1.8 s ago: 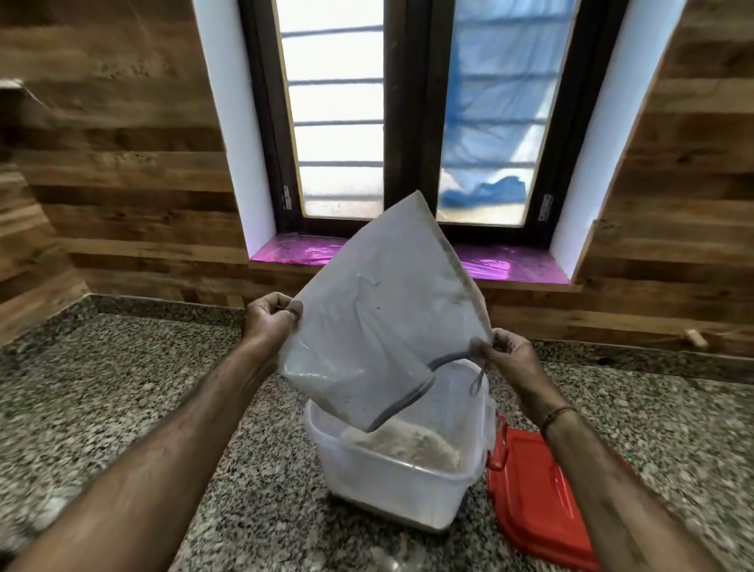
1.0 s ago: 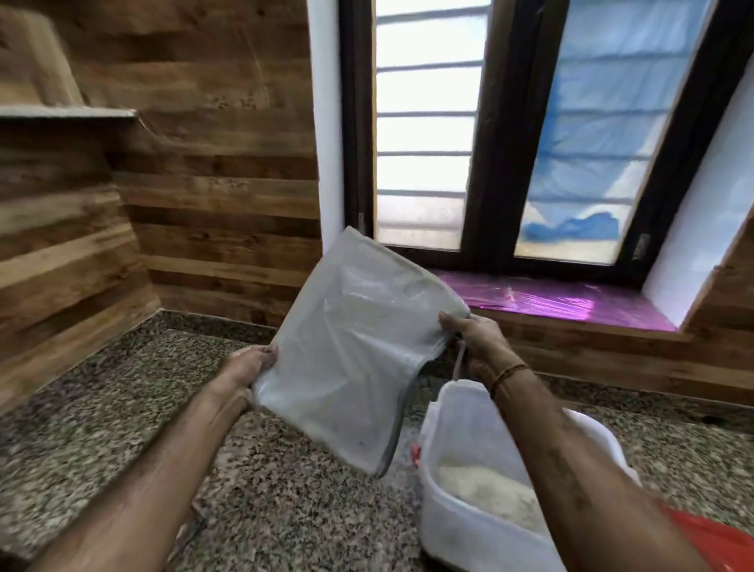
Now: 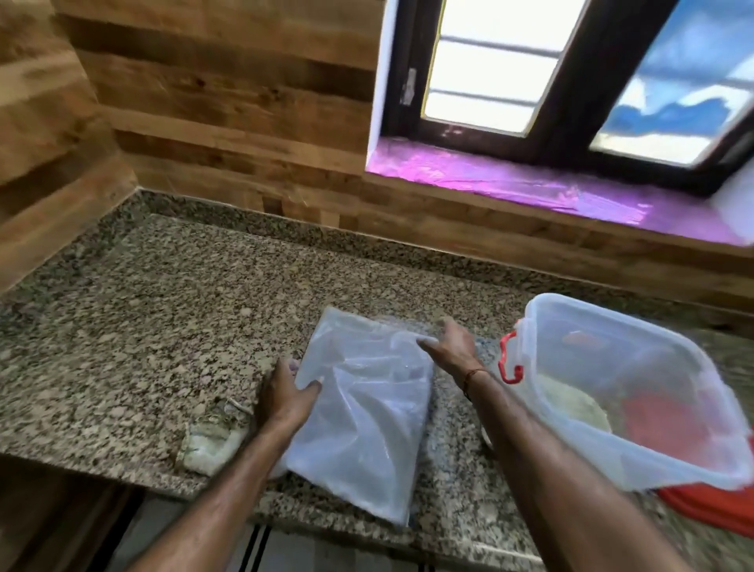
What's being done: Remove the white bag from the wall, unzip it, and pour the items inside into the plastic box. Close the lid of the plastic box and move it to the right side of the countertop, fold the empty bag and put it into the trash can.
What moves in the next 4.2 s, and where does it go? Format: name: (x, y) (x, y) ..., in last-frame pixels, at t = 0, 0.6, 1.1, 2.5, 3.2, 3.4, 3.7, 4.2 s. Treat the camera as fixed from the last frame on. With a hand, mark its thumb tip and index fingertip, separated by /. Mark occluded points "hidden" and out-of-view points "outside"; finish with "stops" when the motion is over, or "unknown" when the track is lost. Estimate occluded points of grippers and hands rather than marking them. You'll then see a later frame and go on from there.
white zippered bag: (363, 407) (312, 382) stops
translucent plastic box: (613, 401) (613, 401) (613, 401) (613, 401) (613, 401) (613, 401) (613, 401) (603, 461)
red box lid: (701, 495) (701, 495) (724, 468) outside (637, 372) (634, 375) (640, 378) (628, 377)
left hand: (321, 378)/(300, 370) (646, 344)/(608, 311) outside/(716, 403) outside/(711, 298) (587, 348)/(530, 323) (603, 345)/(527, 348) (599, 354)/(532, 346) (591, 352)/(545, 331)
right hand: (417, 339)/(437, 328) (738, 340)/(739, 332) outside outside (738, 375)/(719, 378) (725, 379)/(726, 379) (723, 376)/(736, 396) (726, 378)/(725, 371)

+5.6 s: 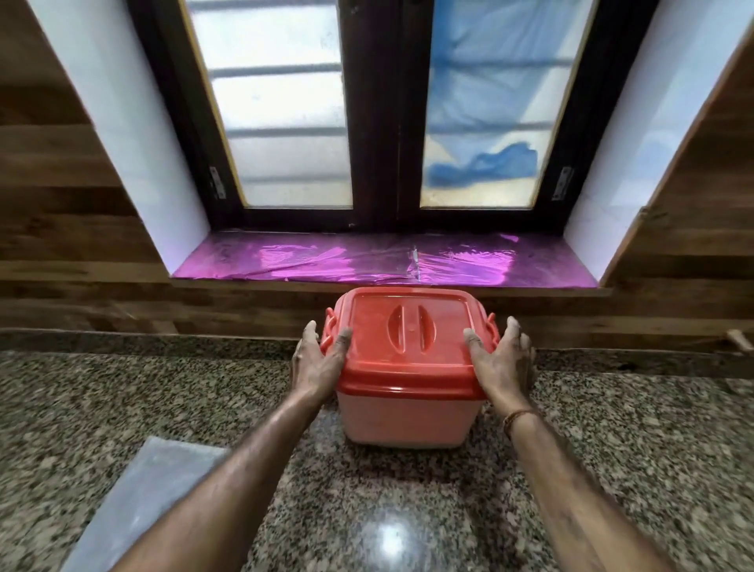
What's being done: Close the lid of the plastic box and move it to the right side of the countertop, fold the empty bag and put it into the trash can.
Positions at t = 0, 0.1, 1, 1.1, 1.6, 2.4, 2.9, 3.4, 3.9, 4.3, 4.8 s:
white zippered bag: (141, 501) (141, 501) (207, 567) (206, 571) (224, 564) (233, 540) (226, 533) (242, 527) (254, 535) (248, 484) (237, 528)
left hand: (350, 324)/(314, 319) (326, 350)/(293, 340) outside outside outside outside outside outside (142, 528)/(131, 548) (116, 475)/(110, 490) outside
right hand: (462, 331)/(505, 323) (449, 336)/(498, 312) outside outside outside outside outside outside (261, 513)/(278, 524) (257, 442)/(255, 467) (237, 571)/outside

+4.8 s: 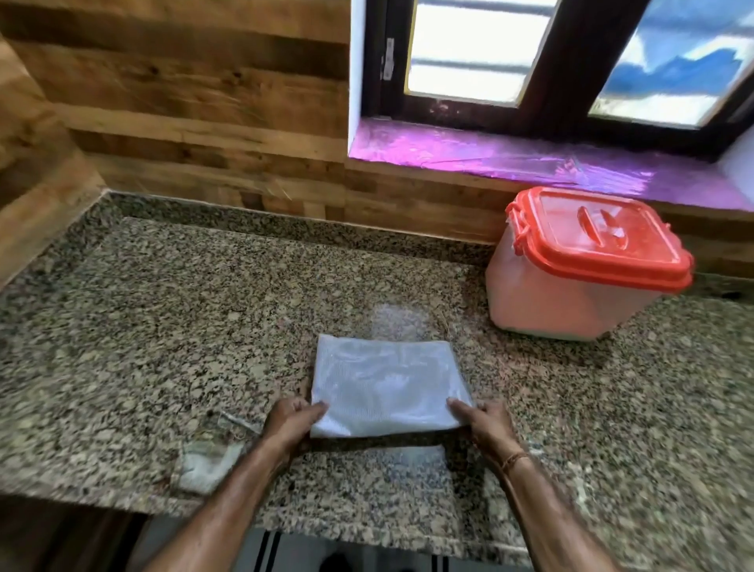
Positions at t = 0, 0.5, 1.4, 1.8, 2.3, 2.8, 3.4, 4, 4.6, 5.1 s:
white zippered bag: (386, 387) (392, 408) (392, 406) (405, 355) (400, 405) (208, 525) outside outside outside outside
left hand: (330, 403)/(313, 419) (340, 435)/(329, 375) (369, 398)/(364, 394) (366, 354)/(365, 374) (369, 430)/(361, 432) outside outside outside outside outside
right hand: (444, 404)/(456, 422) (441, 419)/(444, 427) (436, 406)/(435, 417) (453, 366)/(446, 382) (445, 424)/(440, 415) (276, 495)/(278, 495) outside outside outside outside

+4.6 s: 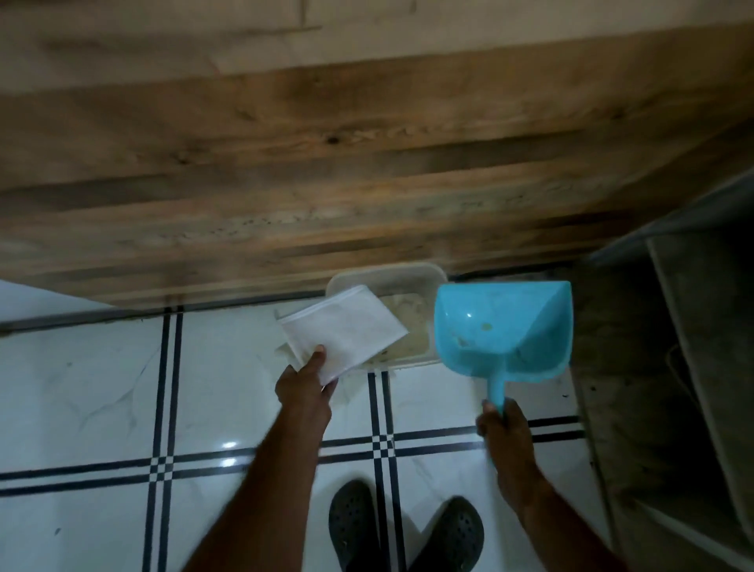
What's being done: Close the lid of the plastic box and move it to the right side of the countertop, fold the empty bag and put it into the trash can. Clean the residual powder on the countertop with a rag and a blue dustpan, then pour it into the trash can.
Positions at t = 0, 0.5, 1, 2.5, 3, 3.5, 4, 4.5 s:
white zippered bag: (343, 330) (408, 333) hidden hidden hidden hidden hidden hidden
blue dustpan: (503, 333) (566, 391) hidden hidden hidden hidden hidden hidden
left hand: (327, 348)/(318, 355) (379, 349)/(364, 341) outside/(712, 529) unknown
right hand: (486, 410)/(482, 416) (515, 467)/(511, 461) outside unknown

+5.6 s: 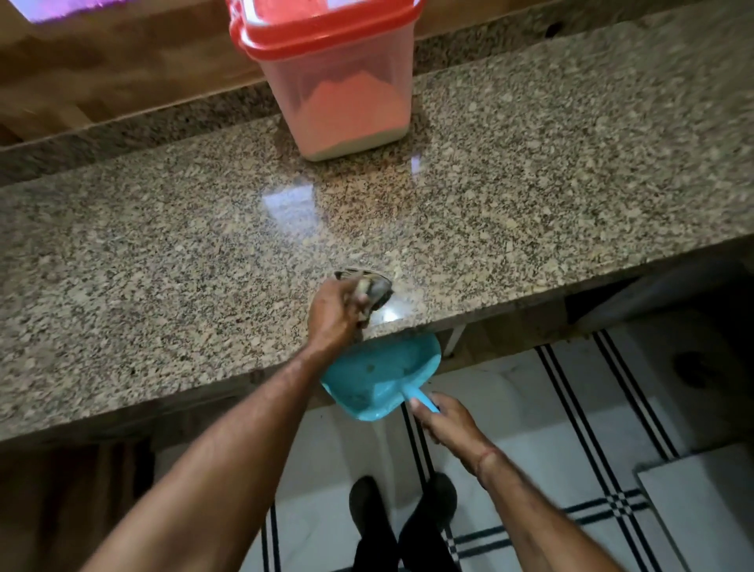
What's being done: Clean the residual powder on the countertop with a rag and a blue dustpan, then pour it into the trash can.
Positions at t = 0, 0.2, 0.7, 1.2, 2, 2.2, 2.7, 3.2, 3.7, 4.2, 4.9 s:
blue dustpan: (382, 374) (392, 371) (401, 360) (406, 363) (428, 354) (426, 359) (423, 352) (407, 362) (420, 372) (412, 381) (387, 391)
dirty gray-green rag: (370, 290) (274, 265) (347, 224) (422, 243) (453, 192) (493, 254) (425, 238) (466, 261) (390, 271) (414, 284) (327, 322)
left hand: (367, 282)/(369, 279) (272, 259)/(271, 256) (352, 215)/(357, 222) (413, 234)/(419, 250) (456, 190)/(460, 202) (496, 251)/(492, 264) (424, 234)/(430, 248) (460, 252)/(465, 265) (380, 258)/(391, 267) (410, 273)/(408, 280) (309, 318)/(315, 313)
right hand: (413, 399)/(415, 415) (429, 400)/(432, 417) (433, 385)/(436, 398) (429, 386)/(432, 400) (446, 381)/(451, 393) (444, 390)/(449, 401) (440, 386)/(442, 398) (442, 395)/(444, 407) (464, 409)/(467, 425) (448, 417)/(456, 433) (426, 421)/(429, 436)

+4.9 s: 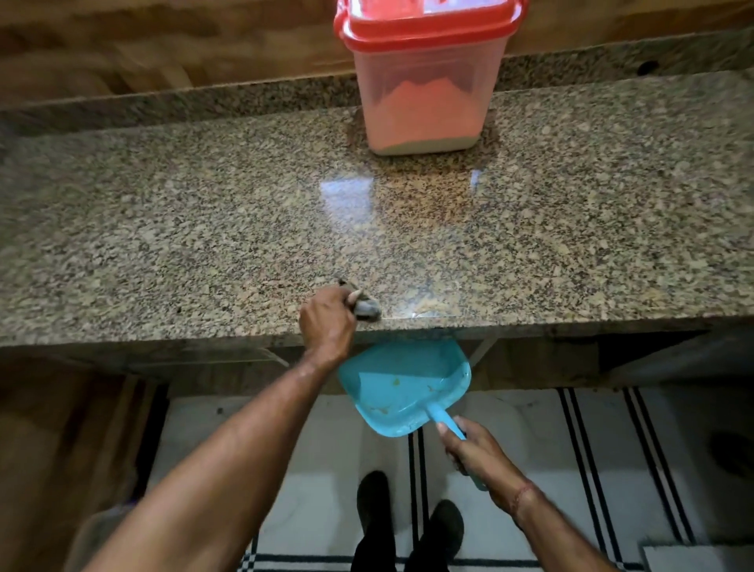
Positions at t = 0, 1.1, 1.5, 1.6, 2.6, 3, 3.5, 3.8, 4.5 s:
blue dustpan: (405, 384) (436, 398) (417, 387) (413, 385) (417, 391) (409, 384) (401, 390) (407, 393) (413, 389)
dirty gray-green rag: (362, 305) (445, 310) (432, 307) (435, 310) (430, 348) (425, 288) (427, 309) (422, 359) (445, 304)
left hand: (347, 298)/(353, 295) (440, 294)/(432, 309) (427, 287)/(415, 300) (430, 298)/(419, 307) (427, 343)/(423, 350) (418, 286)/(415, 277) (429, 322)/(426, 311) (420, 368)/(420, 365) (443, 300)/(436, 292)
right hand: (438, 422)/(437, 438) (468, 452)/(465, 466) (445, 437)/(443, 449) (438, 434)/(436, 445) (425, 426)/(419, 436) (428, 426)/(424, 436) (420, 435)/(418, 448) (422, 429)/(417, 440) (425, 433)/(423, 446)

